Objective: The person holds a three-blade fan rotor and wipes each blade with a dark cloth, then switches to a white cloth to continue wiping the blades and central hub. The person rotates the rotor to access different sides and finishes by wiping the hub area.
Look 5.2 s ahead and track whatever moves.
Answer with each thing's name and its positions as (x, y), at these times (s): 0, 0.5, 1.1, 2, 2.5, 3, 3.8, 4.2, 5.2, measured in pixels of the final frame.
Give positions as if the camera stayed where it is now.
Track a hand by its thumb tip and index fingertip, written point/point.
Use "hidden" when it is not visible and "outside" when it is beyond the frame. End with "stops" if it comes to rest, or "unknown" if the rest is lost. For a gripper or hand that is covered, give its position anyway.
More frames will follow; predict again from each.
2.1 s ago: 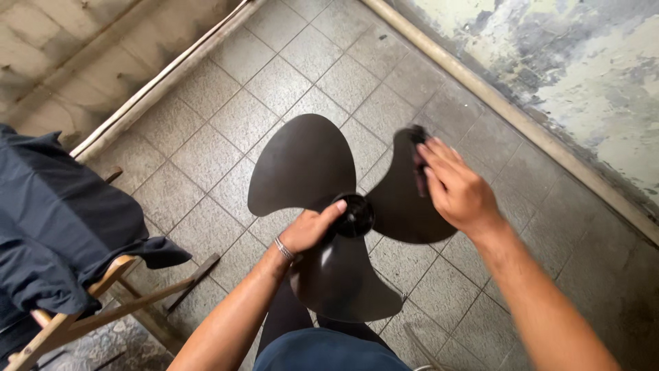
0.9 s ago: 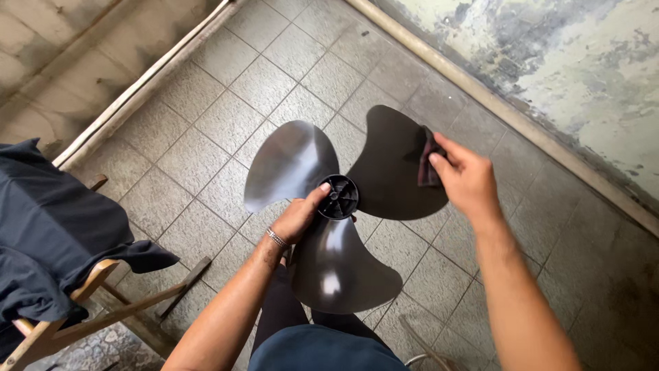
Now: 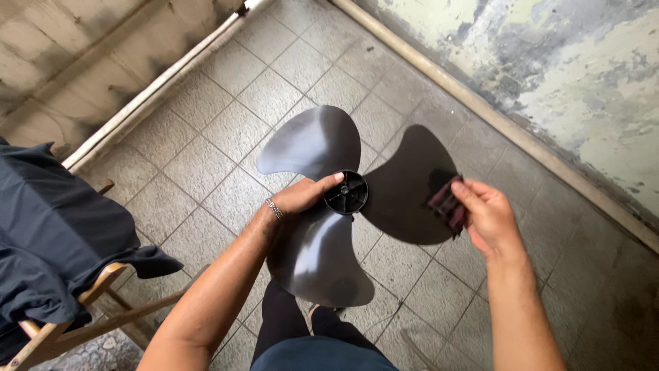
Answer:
black three-blade fan rotor: (346, 193) (372, 156) (346, 193) (356, 214) (354, 217) (356, 219) (349, 209) (346, 210) (354, 215)
small dark cloth: (447, 205) (447, 219) (491, 202) (379, 187) (411, 152) (421, 157) (382, 190) (396, 203) (441, 192)
left hand: (338, 178)/(325, 206) (313, 240)/(307, 217) (334, 195)/(349, 208) (347, 210)/(334, 236) (354, 214)/(360, 201) (351, 216)/(359, 203) (341, 203)/(343, 212) (336, 205)/(340, 217) (345, 210)/(337, 229)
right hand: (459, 186)/(448, 183) (463, 206)/(457, 199) (512, 206)/(505, 202) (398, 213)/(382, 194) (401, 184)/(386, 172) (426, 149)/(417, 137) (381, 227)/(377, 197) (405, 237)/(394, 216) (446, 208)/(436, 196)

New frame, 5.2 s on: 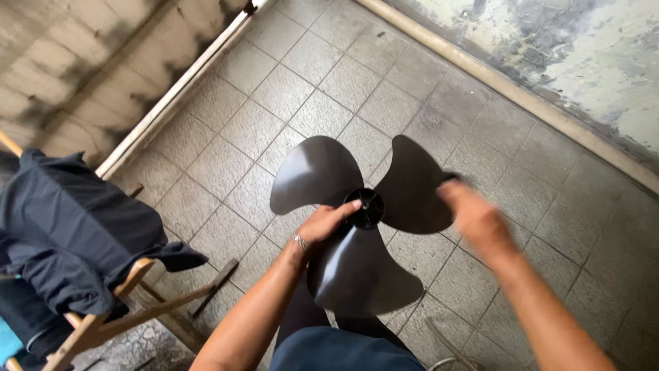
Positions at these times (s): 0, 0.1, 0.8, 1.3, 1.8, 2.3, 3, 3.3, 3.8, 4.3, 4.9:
black three-blade fan rotor: (364, 208) (364, 202) (369, 188) (374, 215) (400, 242) (389, 260) outside outside outside outside (414, 313)
small dark cloth: (449, 180) (489, 189) (390, 246) (377, 338) outside outside outside outside outside outside hidden
left hand: (354, 204)/(348, 223) (353, 197)/(348, 219) (350, 181)/(367, 190) (355, 200)/(378, 211) (366, 252)/(379, 230) (374, 255)/(384, 276) outside outside outside outside (406, 346)/(410, 334)
right hand: (455, 197)/(444, 185) (503, 186)/(502, 170) (407, 249)/(396, 237) (393, 311)/(400, 304) (353, 349)/(362, 339) outside outside outside outside outside outside

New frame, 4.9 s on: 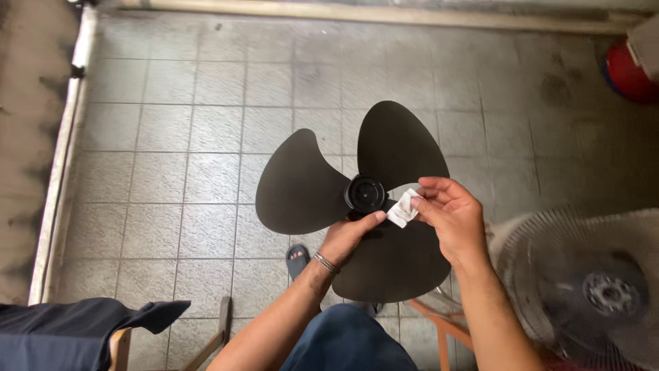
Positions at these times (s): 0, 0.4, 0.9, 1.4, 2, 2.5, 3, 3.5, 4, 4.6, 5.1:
black three-blade fan rotor: (366, 194) (293, 186) (254, 182) (240, 166) (251, 161) (246, 162) (241, 168) (234, 175) (244, 169) (231, 163) (228, 159)
small white wiping cloth: (405, 208) (309, 192) (278, 184) (263, 179) (270, 173) (265, 167) (272, 167) (272, 165) (281, 145) (256, 169) (253, 168)
left hand: (379, 216)/(379, 208) (317, 200)/(318, 196) (277, 189)/(280, 186) (259, 170)/(262, 165) (274, 169)/(273, 164) (270, 169)/(274, 169) (268, 177)/(266, 178) (263, 178)/(265, 175) (268, 175)/(268, 171) (232, 165)/(251, 165) (229, 162)/(246, 159)
right hand: (416, 200)/(420, 182) (320, 188)/(324, 174) (294, 177)/(292, 169) (281, 169)/(268, 162) (272, 161)/(267, 161) (269, 181)/(262, 167) (292, 156)/(289, 150) (284, 165)/(295, 160) (301, 144)/(302, 133) (280, 208)/(270, 174) (275, 194)/(255, 168)

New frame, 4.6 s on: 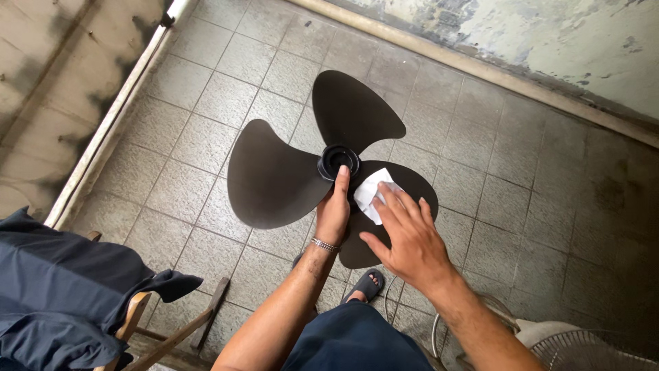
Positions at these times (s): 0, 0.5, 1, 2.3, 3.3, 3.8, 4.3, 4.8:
black three-blade fan rotor: (339, 164) (340, 160) (334, 154) (323, 173) (312, 176) (316, 168) (326, 172) (326, 169)
small white wiping cloth: (375, 194) (374, 191) (376, 185) (391, 196) (332, 205) (364, 184) (341, 195) (359, 184)
left hand: (342, 169)/(351, 175) (343, 165)/(351, 167) (325, 156)/(346, 163) (307, 178)/(332, 175) (291, 169)/(321, 172) (293, 167)/(327, 165) (298, 166)/(336, 167) (296, 174)/(336, 165)
right hand: (364, 237)/(376, 202) (367, 221)/(369, 190) (352, 239)/(364, 194) (361, 244)/(375, 204) (327, 242)/(326, 205) (345, 221)/(355, 183) (333, 225)/(338, 188) (350, 220)/(352, 193)

